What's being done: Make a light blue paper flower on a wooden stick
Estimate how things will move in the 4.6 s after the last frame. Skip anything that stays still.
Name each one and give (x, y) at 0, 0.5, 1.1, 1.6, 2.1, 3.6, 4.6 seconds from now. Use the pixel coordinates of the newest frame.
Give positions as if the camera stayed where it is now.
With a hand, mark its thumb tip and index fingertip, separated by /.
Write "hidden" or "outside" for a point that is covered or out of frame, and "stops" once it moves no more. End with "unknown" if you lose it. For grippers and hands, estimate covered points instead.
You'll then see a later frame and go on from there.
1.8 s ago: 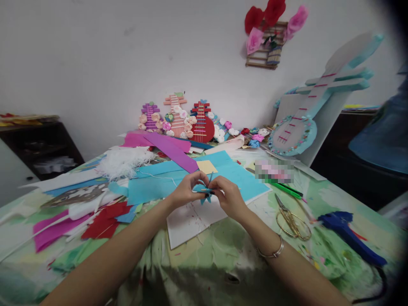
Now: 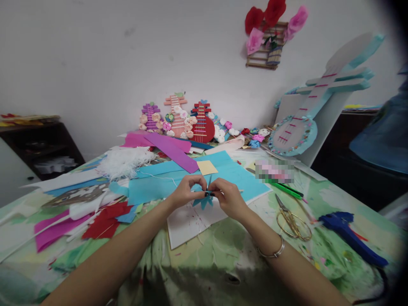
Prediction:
thin wooden stick: (233, 192) (234, 191) (233, 189) (232, 189) (232, 190) (234, 192) (238, 180)
left hand: (211, 194)/(205, 192) (210, 195)/(205, 193) (210, 196)/(205, 193) (210, 196)/(205, 193) (210, 196)/(205, 194) (212, 193)/(210, 192) (208, 184)/(204, 186)
right hand: (217, 192)/(211, 194) (216, 192)/(211, 194) (216, 192)/(211, 195) (216, 192)/(212, 195) (217, 192)/(212, 195) (216, 193)/(214, 194) (243, 183)/(233, 182)

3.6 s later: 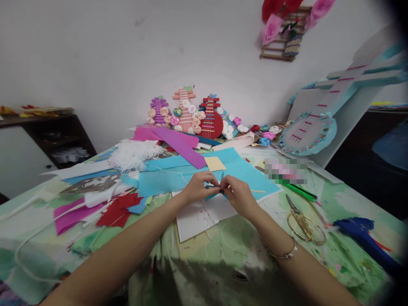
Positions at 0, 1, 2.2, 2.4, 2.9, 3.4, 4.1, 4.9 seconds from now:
light blue paper flower: (214, 190) (214, 185) (221, 201) (221, 201) (223, 197) (221, 194) (221, 192) (219, 195)
thin wooden stick: (245, 190) (249, 178) (239, 187) (238, 188) (236, 187) (233, 186) (235, 187) (243, 184)
left hand: (223, 190)/(219, 189) (218, 181)/(213, 182) (225, 189)/(223, 184) (226, 191)/(222, 187) (225, 186)/(218, 182) (224, 183)/(219, 179) (224, 191)/(221, 181) (223, 186)/(221, 182)
right hand: (226, 190)/(223, 191) (254, 181)/(244, 180) (224, 187)/(228, 189) (225, 187)/(228, 188) (225, 188)/(225, 179) (225, 189)/(224, 184) (228, 190)/(229, 188) (230, 183)/(222, 180)

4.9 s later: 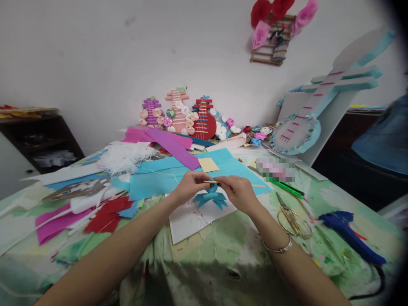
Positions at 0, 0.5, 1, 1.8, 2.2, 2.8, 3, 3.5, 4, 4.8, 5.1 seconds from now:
left hand: (215, 186)/(214, 182) (212, 178)/(213, 184) (212, 182)/(212, 181) (210, 184)/(213, 184) (211, 183)/(212, 184) stops
right hand: (222, 183)/(214, 180) (222, 182)/(214, 179) (220, 181)/(215, 181) (222, 181)/(218, 184) (223, 179)/(218, 181) (218, 182)/(222, 184) (218, 182)/(223, 184) (218, 182)/(223, 183) (218, 183)/(222, 184) (217, 183)/(226, 182) (219, 181)/(228, 186)

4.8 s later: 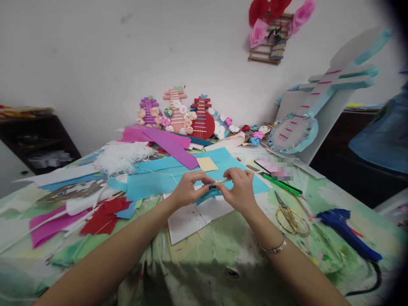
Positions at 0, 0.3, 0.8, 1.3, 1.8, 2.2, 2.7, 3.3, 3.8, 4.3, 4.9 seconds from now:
light blue paper flower: (209, 193) (209, 192) (210, 190) (207, 185) (206, 186) (208, 188) (208, 187) (209, 188) (209, 188) (209, 190) (210, 191)
left hand: (212, 187)/(215, 185) (212, 185)/(216, 184) (210, 185)/(215, 184) (208, 185)/(212, 182) (207, 186)/(210, 187) (208, 185)/(211, 187) (209, 186)/(211, 188) (209, 186)/(209, 189) (209, 186)/(207, 188) (208, 187)/(209, 189) (209, 188)/(211, 189)

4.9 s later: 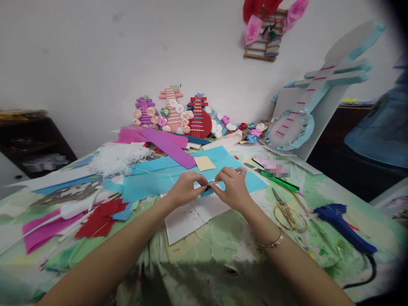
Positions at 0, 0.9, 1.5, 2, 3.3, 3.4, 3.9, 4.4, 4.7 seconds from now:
light blue paper flower: (207, 190) (203, 194) (203, 193) (207, 179) (208, 181) (208, 181) (208, 179) stops
thin wooden stick: (227, 178) (226, 178) (224, 177) (229, 180) (228, 175) (227, 174) (219, 168) (207, 150) (206, 150)
left hand: (206, 187)/(208, 188) (202, 191)/(206, 191) (202, 191)/(205, 191) (204, 185)/(207, 187) (205, 184)/(206, 185) (205, 185)/(207, 187) (203, 184)/(203, 182) (204, 178)/(202, 175) (202, 177)/(201, 175)
right hand: (212, 183)/(217, 183) (209, 186)/(215, 185) (210, 186)/(215, 185) (212, 183)/(212, 184) (219, 178)/(219, 181) (219, 177)/(218, 182) (219, 175)/(217, 178) (219, 175)/(218, 173) (219, 176)/(217, 174)

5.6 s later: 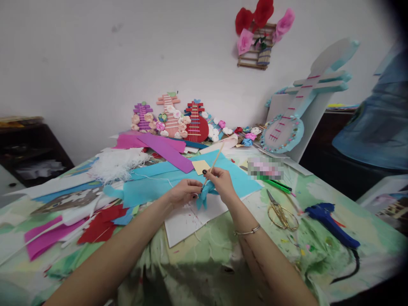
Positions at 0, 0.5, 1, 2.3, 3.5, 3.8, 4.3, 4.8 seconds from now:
light blue paper flower: (206, 193) (206, 196) (206, 197) (201, 200) stops
thin wooden stick: (213, 167) (214, 168) (214, 170) (213, 175) stops
left hand: (205, 191)/(204, 190) (205, 193)/(203, 192) (205, 196)/(203, 194) (202, 198)/(200, 195) stops

